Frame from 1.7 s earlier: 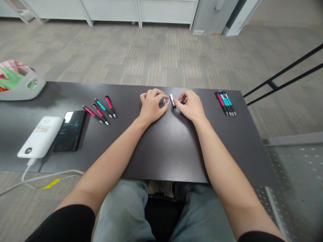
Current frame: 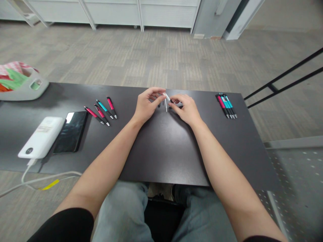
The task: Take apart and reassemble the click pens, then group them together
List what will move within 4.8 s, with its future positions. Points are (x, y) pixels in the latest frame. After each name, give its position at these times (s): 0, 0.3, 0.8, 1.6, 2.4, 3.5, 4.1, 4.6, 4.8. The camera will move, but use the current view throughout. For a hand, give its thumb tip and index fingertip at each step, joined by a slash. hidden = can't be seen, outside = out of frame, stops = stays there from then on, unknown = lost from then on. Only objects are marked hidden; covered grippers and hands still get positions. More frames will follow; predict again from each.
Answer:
white pen barrel with black clip: (170, 100) (170, 100) (170, 102) (158, 95) (153, 92) (160, 98) (166, 103) stops
white ink refill: (166, 105) (166, 105) (166, 105) (166, 105) (174, 102) (192, 90) (190, 88) (177, 94) (178, 94)
left hand: (168, 95)/(164, 92) (170, 96)/(164, 93) (171, 100)/(166, 97) (158, 84)/(156, 85) (155, 85)/(154, 83) (164, 98)/(167, 94) (172, 105)/(173, 101) (175, 104)/(173, 102) (175, 104)/(173, 102)
right hand: (169, 104)/(166, 102) (167, 105)/(166, 103) (166, 106)/(165, 104) (168, 106)/(165, 105) (179, 105)/(179, 106) (186, 89)/(186, 87) (188, 79)/(181, 87) (169, 96)/(168, 97) (172, 93)/(172, 96)

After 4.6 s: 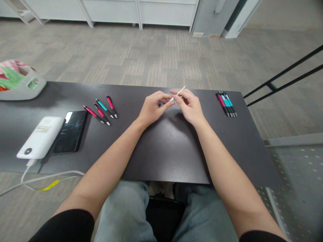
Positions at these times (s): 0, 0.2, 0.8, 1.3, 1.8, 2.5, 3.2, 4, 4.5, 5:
white pen barrel with black clip: (166, 103) (167, 102) (169, 102) (171, 106) (170, 105) (170, 104) (170, 103) (165, 98) (155, 91) (157, 94)
white ink refill: (179, 92) (179, 93) (180, 93) (182, 92) (181, 92) (178, 94) (180, 93) (170, 84) (155, 75) (162, 82)
left hand: (176, 103)/(173, 101) (176, 103)/(173, 101) (178, 103)/(175, 102) (179, 101)/(176, 105) (178, 100)/(176, 104) (180, 103)/(174, 100) (182, 105)/(174, 101) (173, 95)/(166, 92) (160, 85)/(156, 85) (163, 89)/(160, 89)
right hand: (170, 95)/(169, 96) (173, 91)/(172, 95) (175, 89)/(177, 99) (178, 90)/(176, 97) (177, 91)/(176, 87) (171, 97)/(173, 92) (177, 90)/(177, 93) (169, 96)/(170, 94) (164, 106)/(162, 103) (168, 107)/(168, 107)

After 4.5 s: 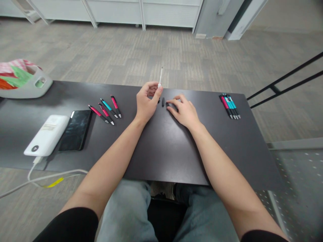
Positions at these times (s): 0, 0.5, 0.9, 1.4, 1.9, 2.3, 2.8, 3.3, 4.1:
white pen barrel with black clip: (159, 92) (161, 95) (163, 97) (168, 101) (171, 105) stops
white ink refill: (161, 76) (167, 83) (171, 87) (176, 92) (181, 97) (181, 98) (182, 97) (182, 98) (177, 93)
small metal spring: (167, 104) (173, 105) (177, 106) (189, 91) (188, 91) (187, 93) (189, 91) (187, 92) (181, 85)
left hand: (165, 86)/(160, 86) (167, 91)/(164, 90) (168, 95)/(167, 94) (172, 101)/(173, 99) (176, 106)/(178, 104) (176, 107)/(178, 105) (176, 106)/(178, 105) (177, 106)/(178, 105) (177, 101)/(173, 98)
right hand: (168, 107)/(165, 104) (171, 108)/(171, 108) (178, 107)/(176, 108) (190, 88)/(188, 87) (191, 87)/(189, 87) (188, 87)/(187, 88) (193, 85)/(190, 85) (189, 87)/(188, 88) (178, 93)/(181, 89)

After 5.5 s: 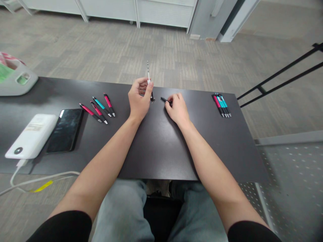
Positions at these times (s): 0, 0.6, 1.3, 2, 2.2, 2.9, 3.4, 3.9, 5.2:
white pen barrel with black clip: (150, 90) (160, 98) (165, 103) (165, 101) (166, 100) (162, 101) (165, 100) stops
white ink refill: (148, 75) (169, 90) (174, 97) hidden hidden hidden hidden hidden hidden
black pen grip with silver tip: (166, 101) (188, 85) (187, 86) (176, 94) (175, 94) (173, 97) (174, 96) (175, 96) (177, 96)
small metal spring: (148, 66) (174, 85) (179, 93) hidden hidden hidden hidden hidden hidden
left hand: (153, 81)/(149, 80) (167, 96)/(166, 96) (171, 103)/(171, 102) (172, 102)/(168, 100) (172, 101)/(168, 100) (169, 102)/(166, 99) (169, 98)/(170, 104) stops
right hand: (166, 102)/(166, 102) (191, 80)/(188, 77) (190, 79)/(187, 77) (177, 88)/(179, 89) (176, 87)/(181, 92) (172, 90)/(181, 97) (172, 87)/(183, 96) (173, 86)/(184, 97) (172, 84)/(185, 96)

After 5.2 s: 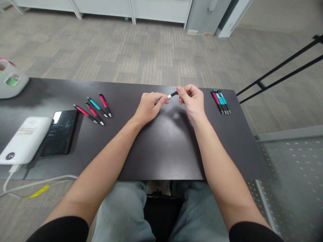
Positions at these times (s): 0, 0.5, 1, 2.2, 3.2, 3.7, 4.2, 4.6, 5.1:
white pen barrel with black clip: (164, 99) (163, 100) (163, 99) (177, 95) (176, 97) (174, 98) (173, 100) (172, 100) (170, 99)
black pen grip with silver tip: (175, 93) (174, 94) (173, 94) (169, 88) (164, 92) (163, 92) (164, 93) (162, 92) (160, 91)
left hand: (168, 97)/(166, 101) (169, 99)/(166, 101) (169, 98)/(168, 101) (155, 91)/(154, 91) (164, 88)/(158, 89) (163, 88)/(158, 86) (163, 88)/(157, 83) (162, 84)/(157, 89) (159, 82)/(155, 87)
right hand: (169, 81)/(183, 93) (171, 82)/(183, 94) (169, 83)/(182, 93) (169, 91)/(168, 95) (166, 95)/(169, 99) (165, 94)/(168, 99) (165, 92)/(166, 103) (160, 96)/(167, 100) (159, 96)/(163, 100)

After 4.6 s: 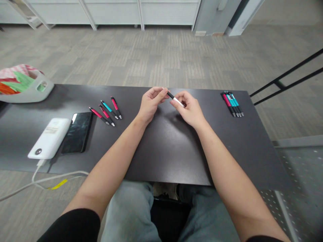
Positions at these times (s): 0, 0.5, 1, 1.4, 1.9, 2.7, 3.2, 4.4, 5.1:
white pen barrel with black clip: (180, 103) (177, 101) (177, 103) (180, 96) (183, 98) (188, 92) (190, 95) (200, 81) (223, 100)
black pen grip with silver tip: (170, 95) (168, 93) (168, 95) (170, 91) (170, 96) (175, 98) (183, 112) (205, 93) hidden
left hand: (170, 87)/(165, 92) (167, 85)/(163, 90) (168, 84)/(164, 90) (168, 85)/(164, 89) (174, 91)/(169, 96) (181, 101)/(173, 101) (176, 94)/(171, 103) (182, 107)/(179, 105) (176, 107)/(176, 109)
right hand: (168, 99)/(175, 102) (167, 99)/(171, 103) (169, 96)/(167, 107) (175, 94)/(182, 96) (177, 99)/(178, 97) (181, 89)/(189, 85) (182, 86)/(188, 78) (199, 92)/(200, 92) (226, 108)/(226, 107)

